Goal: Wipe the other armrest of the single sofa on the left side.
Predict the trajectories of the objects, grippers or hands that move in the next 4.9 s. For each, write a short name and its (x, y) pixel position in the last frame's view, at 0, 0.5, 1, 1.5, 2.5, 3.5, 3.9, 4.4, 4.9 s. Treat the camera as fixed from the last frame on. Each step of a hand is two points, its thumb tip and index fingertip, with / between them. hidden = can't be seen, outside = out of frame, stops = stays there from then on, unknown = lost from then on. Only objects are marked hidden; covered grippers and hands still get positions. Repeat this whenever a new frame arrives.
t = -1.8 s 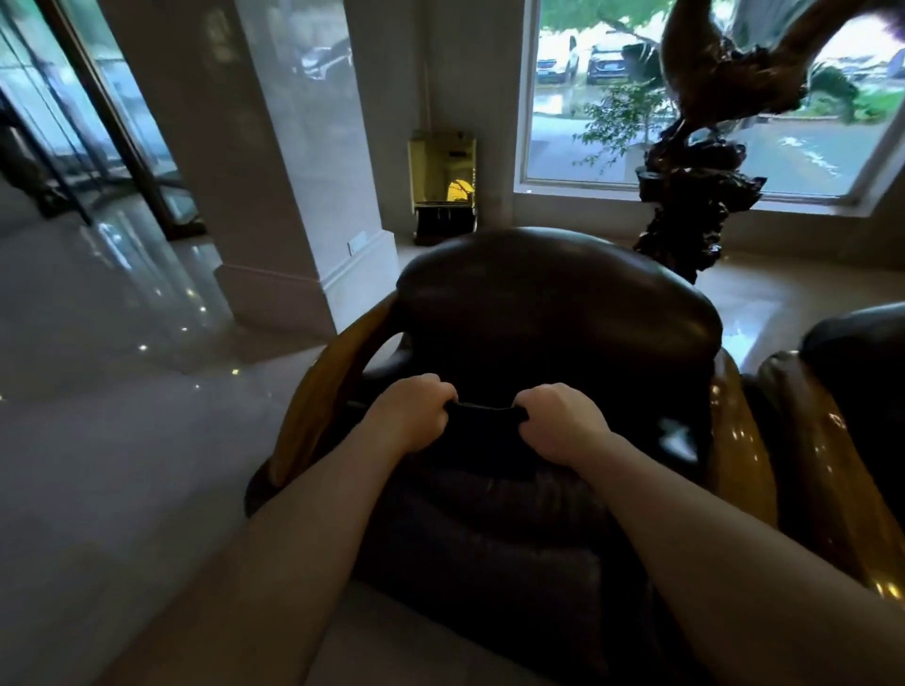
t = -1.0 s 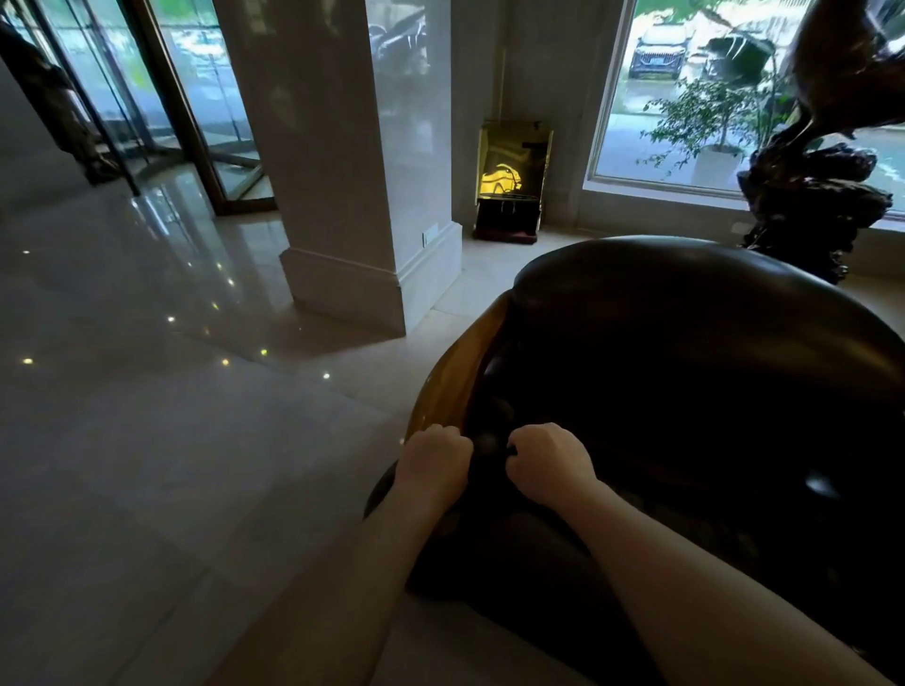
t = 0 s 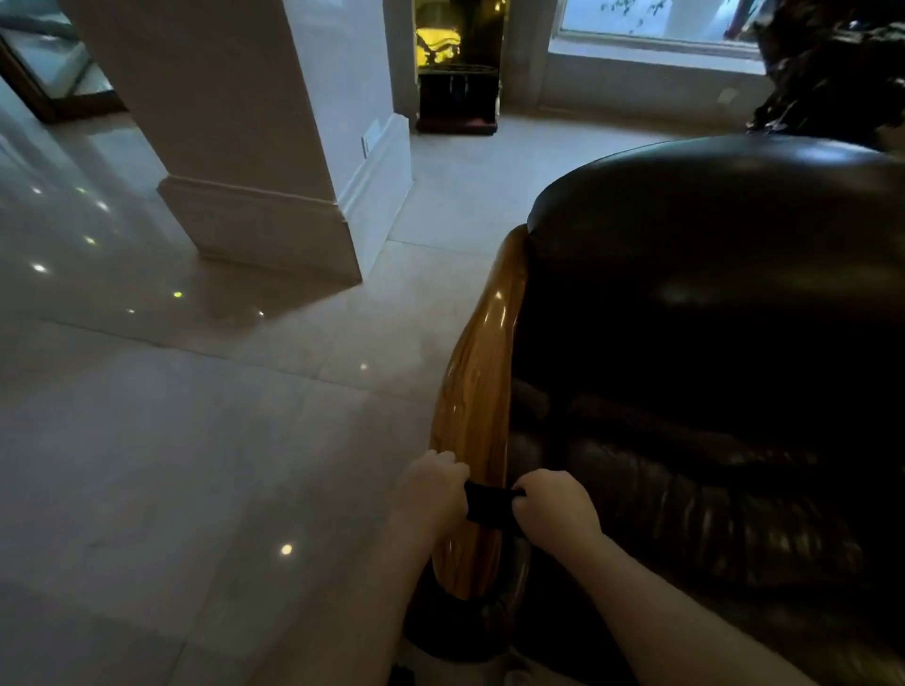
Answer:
dark folded rag: (489, 506) (465, 476) (470, 462) (471, 450) (488, 332) (501, 273) (497, 295) (485, 342) (473, 427)
left hand: (456, 484)/(457, 490) (438, 446)/(451, 441) (451, 472)/(461, 449) (463, 483)/(467, 450) (479, 362)/(485, 336) (495, 298)/(497, 276) (489, 319)/(491, 295) (478, 372)/(481, 345) (466, 465)/(470, 432)
right hand: (517, 498)/(510, 511) (495, 456)/(487, 459) (484, 463)/(493, 437) (466, 485)/(477, 454) (484, 361)/(491, 340) (498, 294)/(505, 274) (492, 316)/(500, 296) (484, 371)/(491, 348) (470, 463)/(479, 433)

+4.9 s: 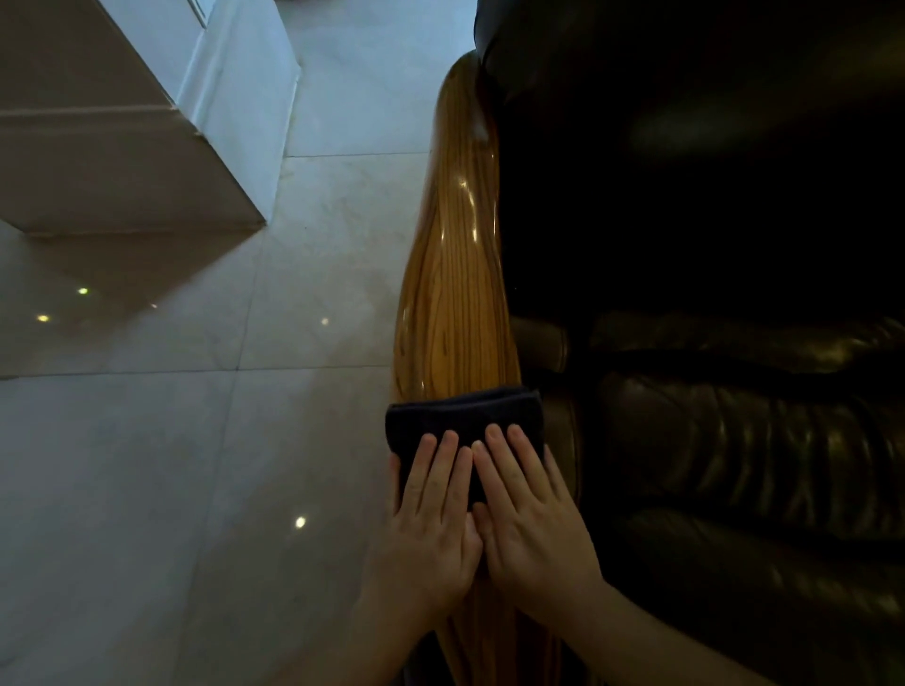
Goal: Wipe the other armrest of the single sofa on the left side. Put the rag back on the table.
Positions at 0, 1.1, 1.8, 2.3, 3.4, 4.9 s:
dark folded rag: (467, 436) (465, 491) (529, 485) hidden hidden hidden
left hand: (471, 510)/(463, 448) (427, 446)/(395, 369) (423, 447)/(465, 408) unknown
right hand: (477, 504)/(479, 444) (495, 441)/(508, 371) (658, 419)/(646, 438) unknown

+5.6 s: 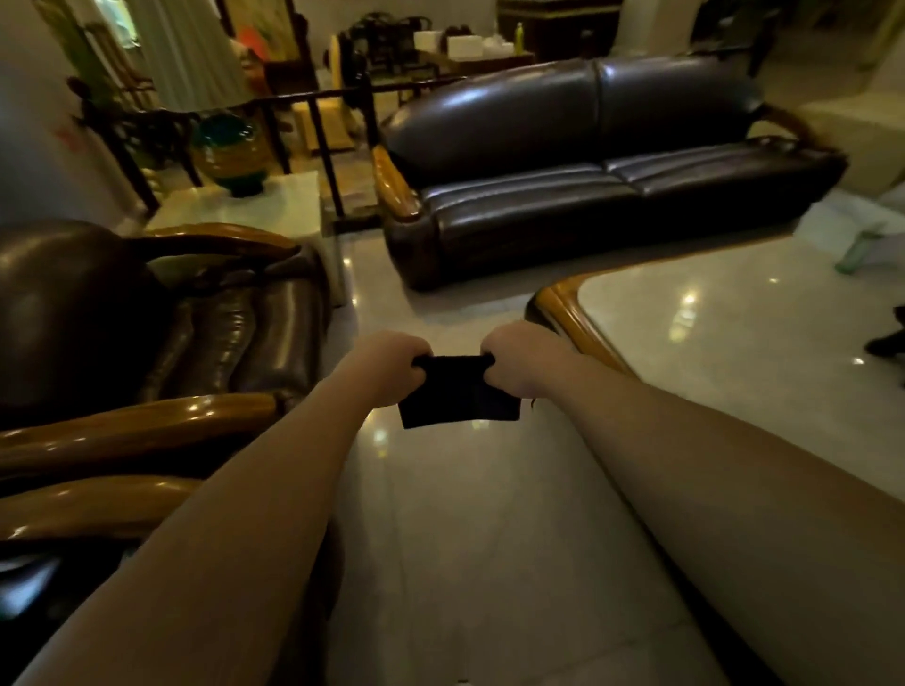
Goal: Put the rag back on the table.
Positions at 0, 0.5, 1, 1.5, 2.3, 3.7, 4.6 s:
dark folded rag: (458, 390) (522, 302) (576, 249) (584, 227) (597, 241) (611, 302) (619, 300)
left hand: (419, 365)/(430, 359) (495, 278)/(502, 281) (557, 235)/(560, 238) (570, 213)/(574, 217) (590, 228)/(597, 236) (616, 287)/(619, 286) (617, 287)/(622, 289)
right hand: (490, 365)/(489, 369) (552, 280)/(550, 285) (602, 242)/(604, 248) (605, 224)/(606, 229) (612, 245)/(610, 250) (630, 303)/(629, 306) (635, 303)/(638, 304)

